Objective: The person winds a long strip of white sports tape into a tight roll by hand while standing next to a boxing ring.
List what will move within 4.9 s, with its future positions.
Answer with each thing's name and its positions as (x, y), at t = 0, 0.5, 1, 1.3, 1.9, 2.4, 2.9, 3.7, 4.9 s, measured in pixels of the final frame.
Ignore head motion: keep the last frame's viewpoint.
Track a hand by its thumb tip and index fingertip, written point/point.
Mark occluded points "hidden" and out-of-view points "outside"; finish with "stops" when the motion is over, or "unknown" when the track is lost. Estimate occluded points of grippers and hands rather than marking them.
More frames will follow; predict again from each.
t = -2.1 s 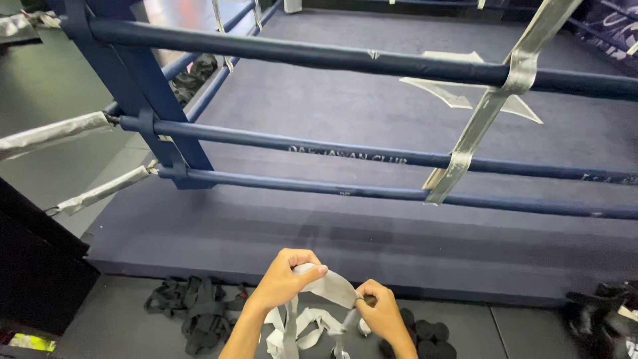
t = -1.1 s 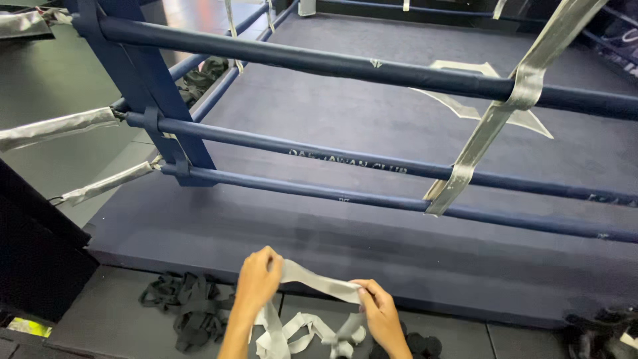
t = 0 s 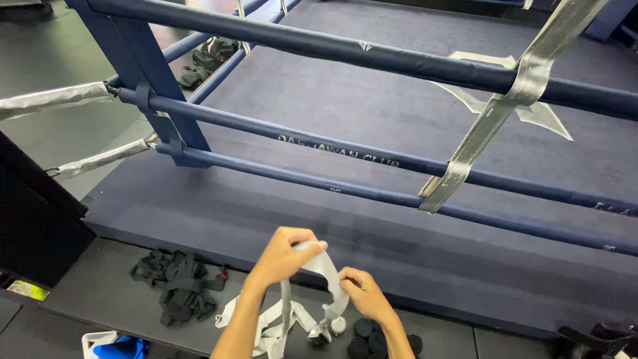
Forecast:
long white hand wrap: (324, 267) (319, 266) (320, 254) (334, 275) (327, 266) (334, 269) (314, 265) (332, 282) (321, 270)
left hand: (323, 244)/(308, 259) (313, 245)/(316, 232) (272, 220)/(265, 235) (327, 253)/(339, 252) (286, 235)/(285, 248) (305, 257)/(324, 250) (272, 239)/(284, 232) (328, 286)/(321, 289) (309, 279)/(308, 277)
right hand: (343, 283)/(340, 291) (334, 261)/(350, 276) (353, 274)/(366, 287) (334, 268)/(332, 282) (355, 282)/(369, 296) (338, 286)/(347, 293) (352, 306)/(345, 307) (347, 295)/(341, 285) (394, 258)/(390, 249)

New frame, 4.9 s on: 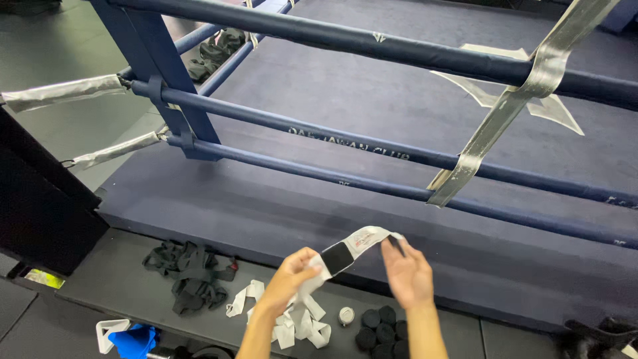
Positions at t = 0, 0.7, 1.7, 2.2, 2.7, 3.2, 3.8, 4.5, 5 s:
long white hand wrap: (334, 259) (340, 268) (349, 283) (353, 274) (347, 281) (363, 272) (359, 270) (355, 271) (357, 295)
left hand: (322, 267)/(321, 265) (335, 246)/(338, 234) (337, 258)/(351, 258) (309, 230)/(295, 248) (338, 261)/(348, 270) (347, 241)/(359, 243) (333, 227)/(351, 239) (333, 238)/(351, 240) (357, 271)/(356, 295)
right hand: (406, 248)/(401, 240) (342, 282)/(334, 284) (351, 293)/(351, 310) (384, 309)/(384, 323) (340, 274)/(335, 285) (370, 284)/(360, 289) (369, 298)/(368, 312) (362, 294)/(362, 304) (352, 286)/(345, 292)

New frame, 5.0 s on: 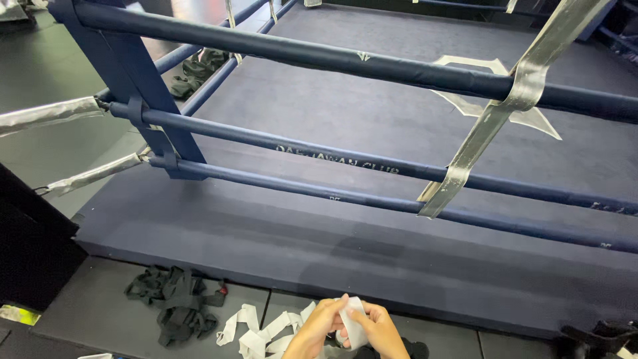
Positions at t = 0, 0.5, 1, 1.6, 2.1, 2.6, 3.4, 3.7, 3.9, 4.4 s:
long white hand wrap: (353, 319) (345, 306) (350, 319) (342, 296) (342, 301) (342, 287) (339, 295) (338, 296) (342, 291) (348, 299)
left hand: (351, 295)/(351, 320) (337, 280)/(356, 283) (350, 296)/(369, 304) (329, 275)/(346, 289) (305, 262)/(326, 264) (319, 270)/(341, 283) (274, 246)/(299, 244) (290, 253)/(314, 259) (306, 266)/(340, 276) (335, 279)/(352, 279)
right hand: (347, 310)/(340, 317) (350, 310)/(344, 321) (350, 315)/(343, 321) (348, 296)/(341, 302) (367, 328)/(363, 342) (355, 301)/(347, 300) (405, 331)/(390, 335) (379, 308)/(366, 313) (356, 299)/(350, 295) (343, 305)/(337, 307)

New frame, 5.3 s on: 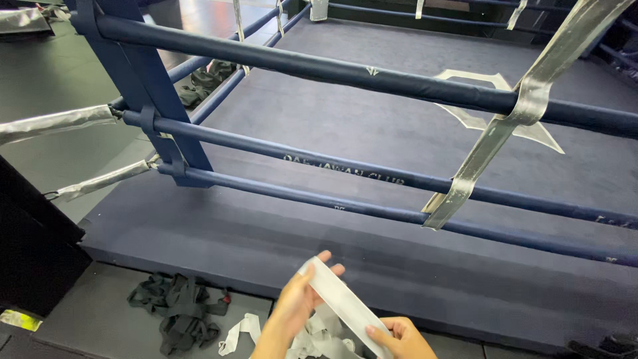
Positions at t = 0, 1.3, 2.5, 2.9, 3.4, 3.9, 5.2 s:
long white hand wrap: (344, 302) (360, 339) (355, 315) (341, 307) (351, 298) (354, 300) (360, 308)
left hand: (313, 263)/(330, 255) (354, 314)/(372, 339) (328, 282)/(351, 297) (316, 274)/(333, 279) (316, 286)/(325, 309) (343, 290)/(350, 291) (310, 283)/(319, 284)
right hand: (365, 328)/(357, 338) (352, 324)/(354, 347) (366, 328)/(360, 329) (350, 321)/(348, 332) (360, 292)/(362, 302) (352, 300)/(349, 306) (387, 337)/(387, 350)

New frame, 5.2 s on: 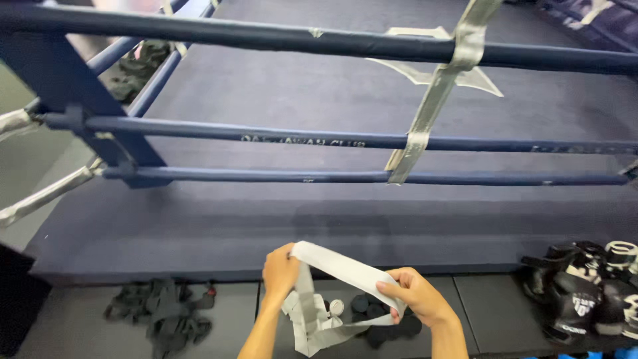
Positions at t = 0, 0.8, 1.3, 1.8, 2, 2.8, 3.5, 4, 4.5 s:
long white hand wrap: (344, 267) (377, 283) (397, 313) outside outside outside outside outside (532, 351)
left hand: (293, 256)/(302, 255) (329, 256)/(333, 265) (374, 305)/(401, 301) (469, 342)/(496, 322) outside (553, 356)/outside outside outside (509, 341)/(532, 343)
right hand: (373, 286)/(374, 297) (412, 307)/(400, 318) (399, 319)/(390, 321) outside outside outside outside outside outside

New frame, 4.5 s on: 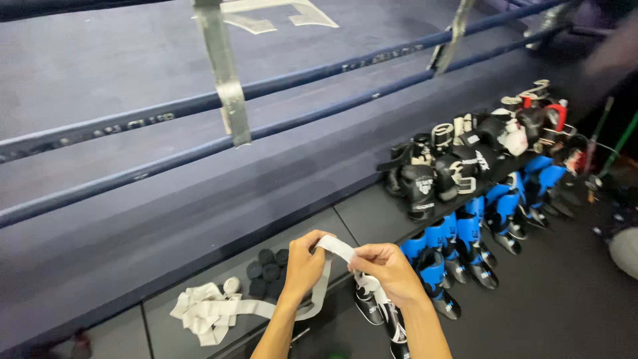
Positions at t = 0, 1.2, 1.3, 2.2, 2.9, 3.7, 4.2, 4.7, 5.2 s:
long white hand wrap: (334, 249) (150, 287) (133, 293) (88, 294) (89, 290) (102, 298) (109, 292) (109, 291) (102, 294)
left hand: (319, 250)/(337, 242) (131, 273)/(145, 290) (108, 274)/(123, 280) (91, 280)/(106, 282) (92, 279)/(111, 284) (114, 279)/(120, 291) (115, 279)/(119, 295) (103, 283)/(120, 278) (111, 277)/(111, 302)
right hand: (349, 260)/(348, 268) (144, 253)/(148, 256) (126, 258)/(132, 237) (107, 273)/(101, 270) (101, 285)/(95, 284) (108, 291)/(103, 288) (116, 285)/(114, 280) (117, 285)/(122, 275) (116, 288)/(105, 282)

